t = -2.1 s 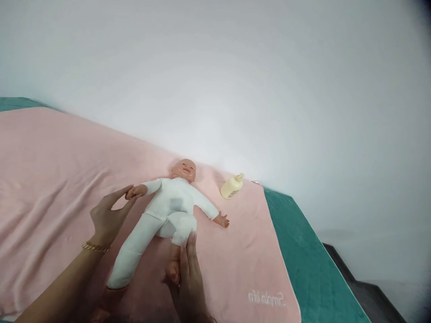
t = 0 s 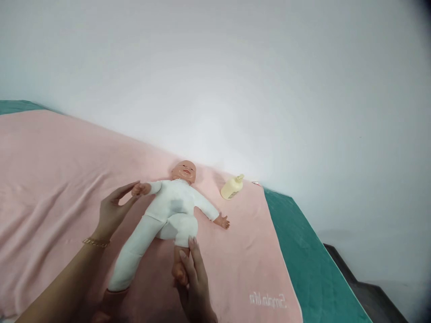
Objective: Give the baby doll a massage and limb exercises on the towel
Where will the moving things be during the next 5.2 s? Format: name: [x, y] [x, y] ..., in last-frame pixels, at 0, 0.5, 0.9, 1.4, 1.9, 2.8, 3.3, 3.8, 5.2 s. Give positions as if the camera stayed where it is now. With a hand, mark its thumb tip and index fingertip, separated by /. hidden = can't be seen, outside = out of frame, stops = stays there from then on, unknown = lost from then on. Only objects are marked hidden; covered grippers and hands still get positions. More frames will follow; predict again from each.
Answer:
left hand: [140, 193]/[137, 183] [161, 208]/[168, 206] [154, 201]/[157, 192] [125, 186]/[119, 180] [122, 185]/[116, 182] [163, 206]/[168, 201] [122, 187]/[113, 178] unknown
right hand: [179, 276]/[182, 253] [181, 246]/[184, 225] [177, 259]/[180, 237] [145, 318]/[147, 305] [155, 314]/[153, 294] [169, 265]/[171, 243] [147, 308]/[147, 291] [148, 305]/[150, 287] [153, 304]/[155, 281]

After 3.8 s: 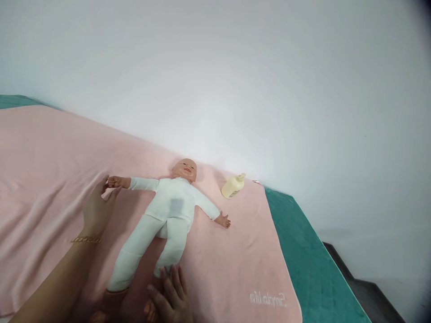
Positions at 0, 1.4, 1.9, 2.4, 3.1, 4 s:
right hand: [149, 304]/[150, 287] [153, 304]/[156, 281] [151, 311]/[149, 296] [179, 283]/[181, 269] [178, 248]/[186, 231] [153, 306]/[149, 293]

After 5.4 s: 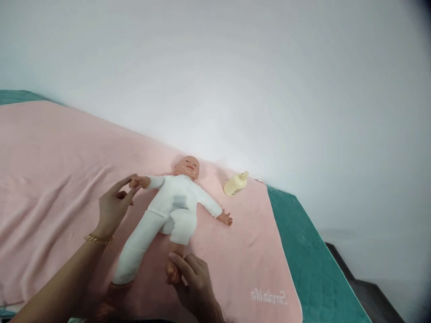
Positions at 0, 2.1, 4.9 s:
baby doll in white clothes: [176, 200] [175, 202] [231, 309]
left hand: [139, 187]/[134, 176] [125, 181]/[100, 170] outside/[238, 253]
right hand: [170, 274]/[171, 256] outside/[153, 286] unknown

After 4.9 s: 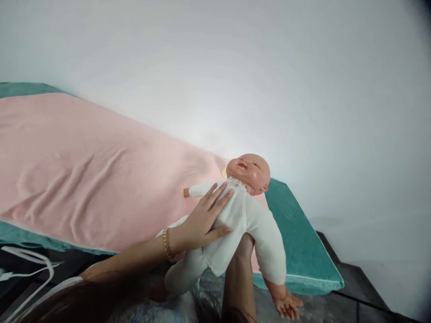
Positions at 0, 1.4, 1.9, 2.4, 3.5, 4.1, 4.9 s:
baby doll in white clothes: [228, 223] [183, 174] [182, 170] [182, 171] stops

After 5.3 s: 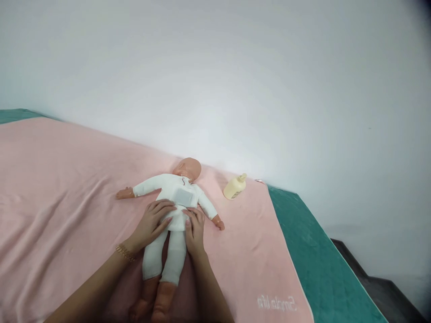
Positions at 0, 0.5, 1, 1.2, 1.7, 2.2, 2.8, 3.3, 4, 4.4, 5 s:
left hand: [170, 217]/[176, 209] [173, 197]/[178, 199] [182, 193]/[184, 193] [182, 193]/[184, 193] [182, 193]/[183, 190] [182, 190]/[184, 186] [182, 190]/[184, 186] [168, 220]/[172, 227] [168, 218]/[172, 224] [170, 215]/[175, 218] [167, 217]/[176, 213]
right hand: [188, 219]/[183, 212] [198, 203]/[189, 201] [190, 193]/[183, 195] [189, 194]/[183, 194] [188, 194]/[184, 190] [188, 195]/[185, 187] [187, 194]/[184, 187] [187, 229]/[177, 227] [186, 222]/[175, 224] [186, 218]/[175, 219] [186, 220]/[179, 216]

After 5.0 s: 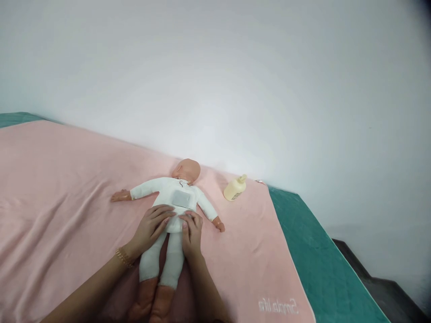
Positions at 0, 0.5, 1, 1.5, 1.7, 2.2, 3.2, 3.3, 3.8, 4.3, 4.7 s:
left hand: [167, 220]/[176, 215] [168, 217]/[176, 215] [172, 212]/[176, 214] [173, 196]/[179, 194] [179, 195]/[183, 193] [179, 198]/[182, 191] [181, 197]/[182, 190] [181, 196]/[182, 191] [180, 196]/[182, 187] [181, 195]/[183, 188] [165, 209]/[172, 215]
right hand: [186, 222]/[178, 218] [188, 219]/[180, 217] [189, 210]/[180, 214] [192, 194]/[185, 193] [189, 194]/[182, 193] [187, 196]/[183, 191] [187, 195]/[182, 190] [187, 194]/[181, 191] [186, 196]/[183, 188] [186, 194]/[182, 188] [195, 219]/[184, 215]

